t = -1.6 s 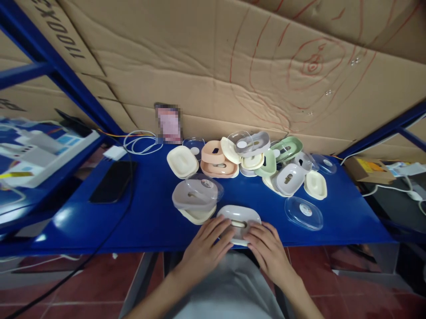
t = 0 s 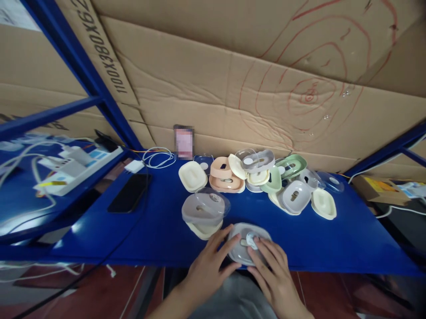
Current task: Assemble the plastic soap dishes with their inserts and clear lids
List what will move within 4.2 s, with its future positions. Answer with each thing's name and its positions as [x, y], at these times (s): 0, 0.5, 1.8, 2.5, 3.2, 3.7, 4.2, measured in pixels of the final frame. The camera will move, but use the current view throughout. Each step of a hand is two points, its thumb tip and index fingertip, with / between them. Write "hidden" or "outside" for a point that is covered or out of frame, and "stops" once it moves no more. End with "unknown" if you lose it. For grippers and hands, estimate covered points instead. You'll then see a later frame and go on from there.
lavender soap dish insert: [248, 245] [244, 241] [247, 235] [249, 236] [358, 228] [354, 228] [354, 228]
clear plastic lid: [249, 242] [246, 238] [248, 233] [250, 233] [359, 224] [355, 224] [355, 224]
lavender soap dish insert: [202, 209] [202, 209] [202, 209] [202, 209] [202, 209] [199, 210] [242, 214]
clear plastic lid: [212, 202] [212, 202] [212, 202] [212, 202] [212, 202] [210, 205] [256, 207]
left hand: [235, 262]/[240, 236] [230, 259]/[235, 236] [237, 254]/[241, 228] [240, 252]/[244, 227] [199, 245]/[206, 235] [206, 244]/[207, 234] [212, 259]/[220, 245]
right hand: [254, 265]/[247, 247] [253, 259]/[241, 247] [254, 251]/[245, 236] [257, 251]/[251, 234] [342, 225]/[368, 226] [207, 237]/[204, 215] [248, 230]/[250, 226]

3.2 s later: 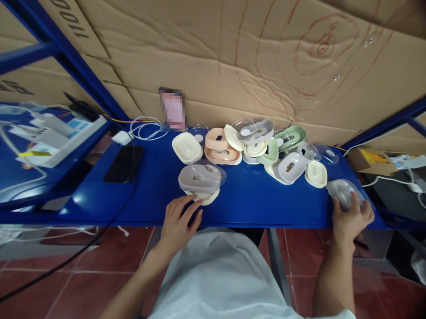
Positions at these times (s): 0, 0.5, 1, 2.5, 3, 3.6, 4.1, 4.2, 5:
lavender soap dish insert: [199, 179] [195, 179] [238, 183] [217, 199] [218, 199] [246, 196] [369, 187] [361, 184] [353, 181]
clear plastic lid: [209, 173] [206, 173] [254, 175] [220, 196] [220, 196] [248, 194] [370, 185] [362, 182] [354, 178]
cream soap dish base: [187, 147] [187, 147] [187, 147] [187, 147] [187, 147] [187, 147] [187, 147] [187, 147] [190, 169]
left hand: [197, 210]/[203, 201] [204, 209]/[205, 200] [210, 220]/[217, 209] [209, 213]/[207, 188] [209, 213]/[207, 196] [208, 214]/[208, 192] [208, 208]/[212, 198] [208, 208]/[212, 200] [198, 186]/[202, 179]
right hand: [329, 193]/[353, 193] [205, 203]/[200, 184] [243, 197]/[245, 193] [234, 217]/[223, 202] [232, 215]/[219, 205] [252, 213]/[257, 194] [364, 183]/[385, 188] [359, 179]/[370, 183] [254, 197]/[251, 186]

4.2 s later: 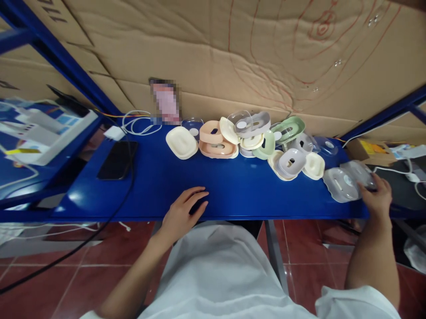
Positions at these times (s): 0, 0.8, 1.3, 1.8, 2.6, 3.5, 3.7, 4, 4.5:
cream soap dish base: [182, 142] [186, 163] [214, 191] [201, 193] hidden hidden hidden hidden hidden
lavender soap dish insert: [292, 161] [292, 161] [284, 165] [220, 187] [216, 184] [216, 186] [214, 187] [214, 187] [212, 191]
clear plastic lid: [193, 128] [193, 128] [193, 128] [193, 128] [193, 128] [210, 193] [212, 187] [214, 184] [212, 189]
left hand: [205, 202]/[209, 194] [194, 181]/[199, 174] [208, 206]/[213, 199] [208, 207]/[207, 185] [184, 152]/[189, 139] [183, 201]/[185, 204] [191, 189]/[196, 180] [206, 202]/[200, 175] [203, 206]/[200, 188]
right hand: [358, 171]/[369, 174] [251, 190]/[248, 180] [283, 184]/[282, 176] [223, 213]/[221, 196] [227, 201]/[217, 193] [221, 213]/[216, 200] [224, 205]/[220, 192] [223, 200]/[219, 186] [226, 206]/[217, 191]

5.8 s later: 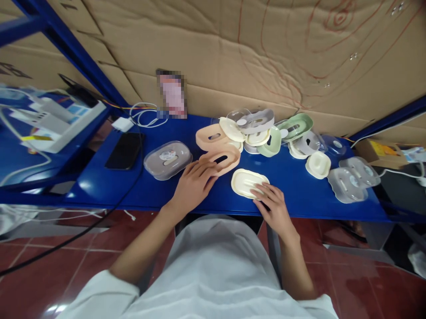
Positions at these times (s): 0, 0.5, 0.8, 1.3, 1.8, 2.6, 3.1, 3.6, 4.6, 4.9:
cream soap dish base: [250, 183] [263, 184] [253, 188] [242, 198] hidden hidden hidden hidden hidden hidden
peach soap dish insert: [220, 160] [221, 176] [219, 180] [234, 182] [239, 184] [252, 182] [220, 189] [217, 186] [219, 187] [216, 188]
clear plastic lid: [240, 120] [240, 120] [240, 120] [240, 120] [240, 120] [240, 120] [240, 120] [236, 124] [257, 190] [218, 185]
left hand: [216, 176]/[219, 173] [201, 168]/[203, 167] [208, 183]/[204, 171] [225, 172]/[229, 164] [231, 203]/[239, 184] [244, 194]/[251, 182] [213, 203]/[214, 195] [212, 201]/[214, 192] [214, 201]/[212, 182] [211, 202]/[206, 179]
right hand: [255, 201]/[250, 192] [282, 185]/[280, 176] [268, 182]/[262, 176] [250, 190]/[248, 171] [242, 202]/[240, 192] [249, 198]/[248, 188] [245, 154]/[237, 143] [255, 143]/[256, 140] [255, 205]/[264, 180] [214, 203]/[218, 179]

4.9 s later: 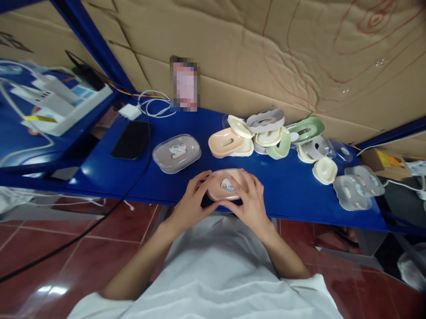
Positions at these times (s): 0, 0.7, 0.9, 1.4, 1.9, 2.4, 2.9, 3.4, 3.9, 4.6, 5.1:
peach soap dish insert: [225, 186] [224, 185] [223, 186] [178, 171] [175, 156] stops
clear plastic lid: [228, 183] [226, 182] [224, 183] [178, 167] [175, 153] stops
peach soap dish insert: [226, 143] [226, 143] [226, 143] [224, 143] [255, 170] [234, 178] [227, 180] [234, 182] [232, 184] [228, 187] [230, 188]
cream soap dish base: [244, 150] [244, 150] [244, 150] [244, 150] [232, 156] [223, 190] hidden hidden hidden hidden hidden
clear plastic lid: hidden hidden hidden [293, 137] [293, 137] [293, 137] [293, 137] [308, 138] [277, 194] [230, 186] [232, 186]
left hand: [218, 200]/[216, 176] [219, 200]/[218, 177] [215, 201]/[214, 179] [177, 185]/[163, 165] [227, 186]/[234, 169] [215, 196]/[225, 188] [214, 195]/[220, 186] [221, 197]/[227, 189] [221, 198]/[223, 188] [219, 200]/[220, 175] [220, 203]/[219, 184]
right hand: [221, 201]/[227, 176] [223, 198]/[227, 174] [224, 201]/[232, 173] [232, 163]/[226, 149] [257, 184]/[259, 177] [240, 196]/[235, 188] [284, 163]/[274, 153] [312, 137]/[311, 135] [289, 185]/[285, 176] [225, 205]/[222, 188] [237, 199]/[236, 179]

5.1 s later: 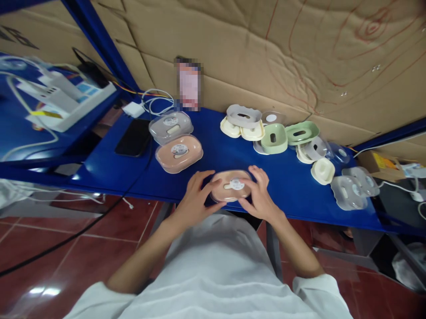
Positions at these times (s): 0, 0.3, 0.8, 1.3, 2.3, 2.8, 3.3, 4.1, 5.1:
peach soap dish insert: [232, 186] [192, 183] [203, 161] stops
clear plastic lid: [234, 184] [194, 179] [205, 156] stops
green soap dish insert: [273, 138] [273, 138] [271, 156] [239, 180] [236, 183] [247, 178] [241, 185] [236, 186] [237, 187]
lavender soap dish insert: [260, 147] [260, 147] [260, 147] [260, 147] [285, 154] [281, 159] stops
cream soap dish base: hidden hidden hidden [262, 150] [264, 154] [248, 196] [240, 200] hidden hidden
clear plastic lid: [272, 119] [272, 119] [272, 119] [272, 119] [272, 119] [272, 119] [272, 119] [273, 119] [250, 180]
left hand: [222, 201]/[221, 182] [188, 198]/[179, 184] [210, 178]/[206, 161] [224, 197]/[235, 190] [227, 197]/[233, 193] [241, 192]/[246, 187] [228, 202]/[233, 194] [225, 200]/[229, 195] [225, 199]/[228, 182]
right hand: [238, 197]/[237, 178] [268, 165]/[270, 150] [266, 167]/[270, 154] [261, 171]/[255, 162] [257, 175]/[254, 165] [269, 200]/[270, 188] [254, 201]/[245, 192] [277, 129]/[284, 113] [260, 186]/[253, 173]

